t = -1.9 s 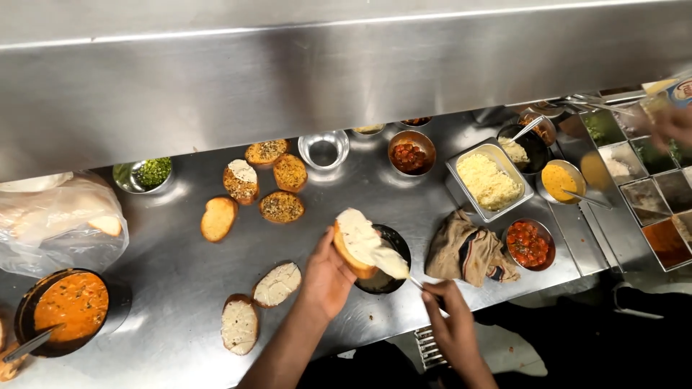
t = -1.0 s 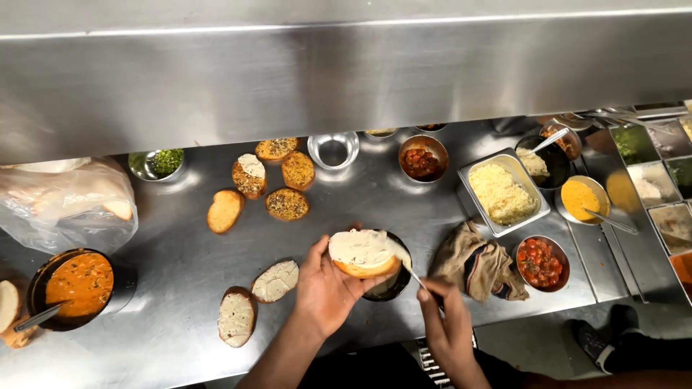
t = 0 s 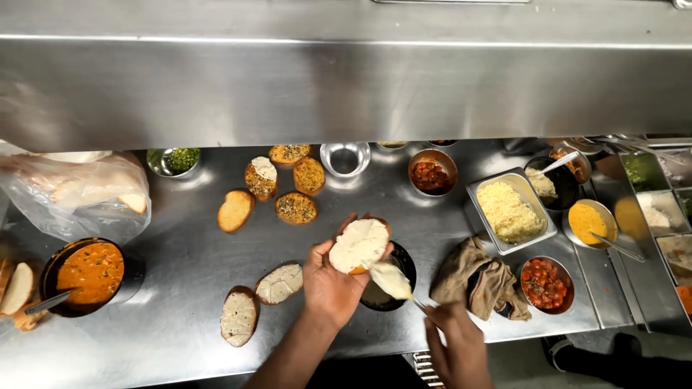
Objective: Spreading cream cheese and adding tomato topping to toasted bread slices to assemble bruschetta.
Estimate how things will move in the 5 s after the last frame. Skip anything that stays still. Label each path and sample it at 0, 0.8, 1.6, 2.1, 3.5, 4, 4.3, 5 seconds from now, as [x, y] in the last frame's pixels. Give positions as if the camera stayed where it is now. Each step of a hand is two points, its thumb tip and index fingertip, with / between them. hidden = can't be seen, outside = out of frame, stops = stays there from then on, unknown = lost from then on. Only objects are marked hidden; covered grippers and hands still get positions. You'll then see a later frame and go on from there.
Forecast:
toasted bread slice with cream cheese: [359, 245] [345, 245] [347, 267] [239, 249] [260, 269] stops
toasted bread slice: [235, 211] [235, 211] [235, 211] [235, 211] [338, 293] [373, 293] [370, 299] [368, 302]
metal cream cheese spoon: [407, 294] [409, 278] [390, 282] [397, 291] [380, 304] [396, 293] [413, 298] [397, 295]
left hand: [332, 239]/[358, 215] [322, 234]/[343, 214] [320, 248]/[351, 234] [224, 238]/[240, 229] [336, 289]/[330, 277] [343, 275]/[351, 263] [343, 268]/[357, 263] [346, 263]/[356, 269]
right hand: [425, 315]/[428, 307] [422, 305]/[424, 296] [402, 305]/[401, 300] [414, 317]/[417, 314] [388, 310]/[391, 307] [423, 312]/[426, 317] [432, 315]/[433, 312] [423, 307]/[424, 302]

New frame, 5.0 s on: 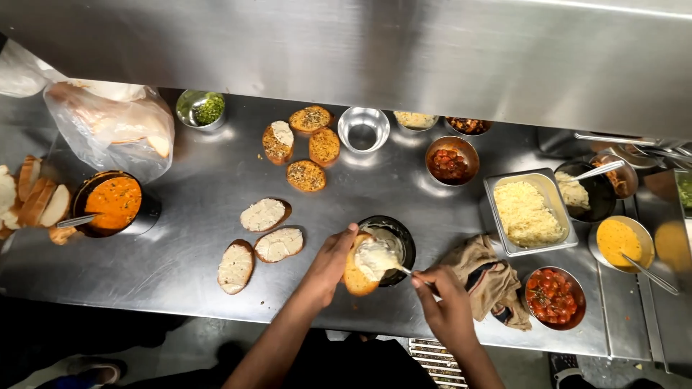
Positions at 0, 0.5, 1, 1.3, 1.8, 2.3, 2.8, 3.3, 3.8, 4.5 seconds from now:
toasted bread slice: [364, 265] [352, 241] [364, 235] [368, 236] [369, 231] [370, 224] [366, 225] [367, 222] [354, 215] [346, 215]
metal cream cheese spoon: [398, 267] [418, 272] [429, 274] [442, 274] [433, 262] [423, 257] [441, 247] [399, 254] [408, 266] [408, 270]
left hand: [351, 227]/[362, 237] [331, 222]/[350, 221] [331, 218]/[361, 215] [341, 218]/[373, 217] [338, 214]/[370, 208] [338, 210]/[372, 196] [340, 207]/[375, 199] [340, 212]/[368, 189] [331, 212]/[351, 182] [323, 205]/[345, 184]
right hand: [422, 283]/[424, 279] [431, 292]/[433, 289] [442, 295]/[447, 291] [448, 296]/[455, 293] [441, 284]/[447, 280] [434, 279]/[440, 274] [444, 272]/[450, 269] [419, 276]/[425, 271] [421, 285]/[426, 280] [427, 290]/[430, 284]

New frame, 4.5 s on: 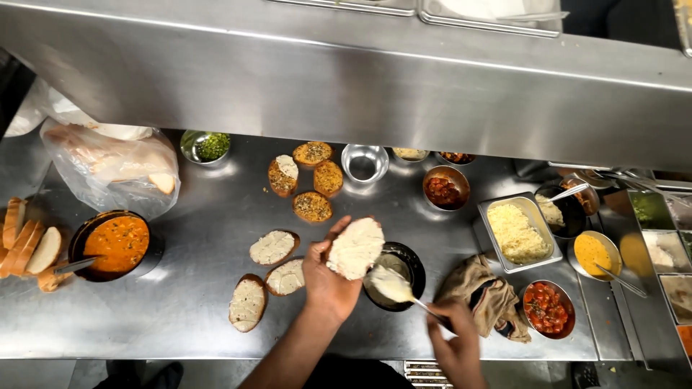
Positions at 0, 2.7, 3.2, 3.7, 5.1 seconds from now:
toasted bread slice: [355, 247] [312, 273] stops
metal cream cheese spoon: [409, 297] [379, 207] stops
black bowl of cream cheese: [394, 277] [394, 277] [394, 277] [381, 235] [373, 191]
beige striped cloth: [484, 296] [484, 296] [429, 277] [431, 256] [431, 256]
steel bowl of tomato topping: [548, 309] [548, 309] [548, 309] [548, 309] [508, 332]

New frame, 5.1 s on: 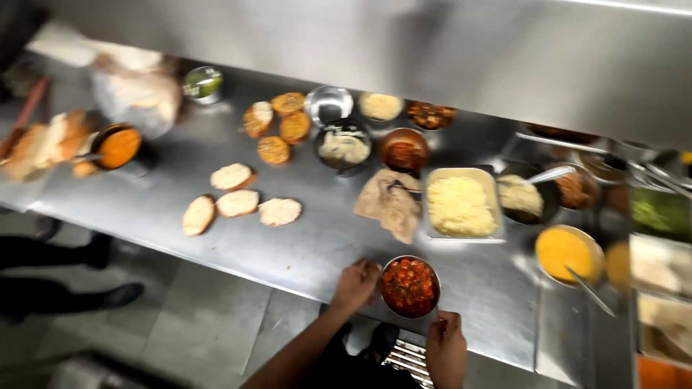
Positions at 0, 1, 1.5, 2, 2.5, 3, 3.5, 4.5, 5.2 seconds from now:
toasted bread slice with cream cheese: [198, 215] [198, 215] [198, 215] [194, 228] [206, 224] [282, 241] [306, 252] [318, 259] [311, 250]
steel bowl of tomato topping: [409, 286] hidden hidden [350, 248] stops
metal tomato spoon: hidden hidden hidden [409, 272] [365, 260] [351, 266] [360, 265] [354, 246] [345, 260]
left hand: [376, 264]/[372, 270] [83, 195]/[55, 194] outside [178, 232]/[151, 208] [201, 238]/[174, 211] [271, 253]/[262, 228] [272, 229]/[290, 228] [287, 234]/[302, 234] [277, 224]/[292, 224]

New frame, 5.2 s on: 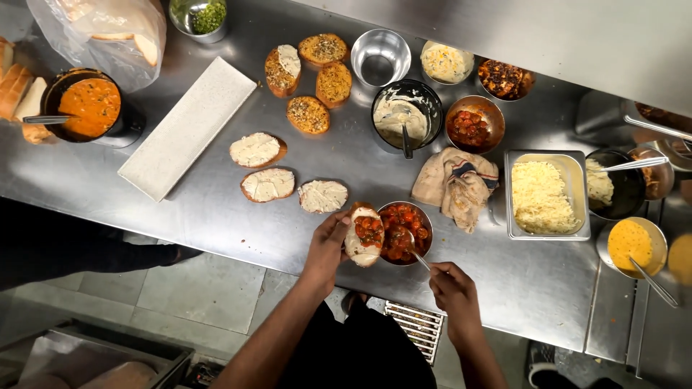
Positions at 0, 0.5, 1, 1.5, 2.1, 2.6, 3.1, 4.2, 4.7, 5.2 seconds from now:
toasted bread slice with cream cheese: [364, 234] [392, 243] [392, 251] [400, 253] [388, 239] [368, 231] [397, 232] [313, 214] [227, 105] [250, 107]
metal tomato spoon: [416, 254] [417, 247] [429, 251] [425, 255] [453, 246] [432, 257] [439, 254] [424, 220] [415, 225] [408, 230]
left hand: [348, 217]/[357, 213] [375, 226]/[386, 217] [374, 235]/[384, 224] [373, 233]/[392, 225] [363, 230]/[374, 219] [342, 231]/[352, 218] [368, 227]/[380, 219] [277, 212]/[291, 200] [192, 100]/[199, 94] [218, 104]/[227, 98]
right hand: [435, 272]/[428, 272] [438, 281]/[437, 271] [450, 281]/[446, 269] [446, 286]/[442, 273] [469, 278]/[467, 268] [453, 274]/[444, 270] [459, 285]/[456, 273] [446, 247]/[439, 239] unknown

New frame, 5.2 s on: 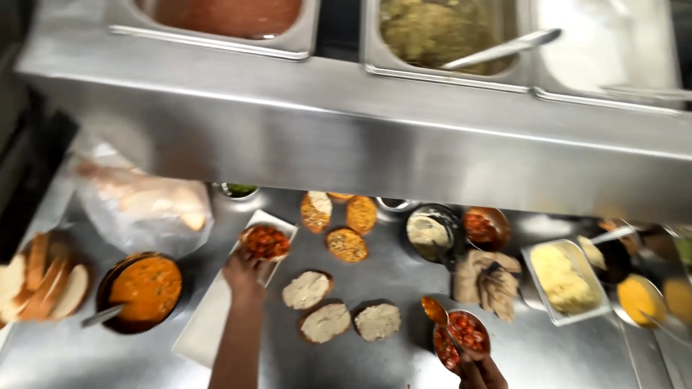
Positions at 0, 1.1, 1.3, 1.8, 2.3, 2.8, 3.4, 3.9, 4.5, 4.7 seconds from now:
toasted bread slice: [377, 321] [383, 324] [384, 332] [382, 340] [460, 356] [427, 340] [449, 346] [431, 342] [448, 350] [450, 351]
toasted bread slice with cream cheese: [265, 242] [252, 252] stops
metal tomato spoon: [447, 327] [490, 355] [490, 353] [482, 351] [488, 373] [470, 360] [480, 368] [481, 363] stops
left hand: [239, 250]/[246, 242] [387, 342]/[373, 307] [402, 349]/[369, 325] [369, 331]/[368, 326] [434, 344]/[444, 334] [405, 325]/[418, 319] [427, 330]/[435, 318] [407, 321]/[424, 319] [427, 326]/[438, 325] [430, 324]/[441, 323]
right hand: [466, 357]/[463, 348] [506, 376]/[505, 369] [503, 373]/[501, 364] [500, 364]/[493, 365] outside/[500, 388] [484, 376]/[480, 371] outside/[490, 388] [492, 382]/[492, 375] outside/[492, 383] outside/[493, 380]

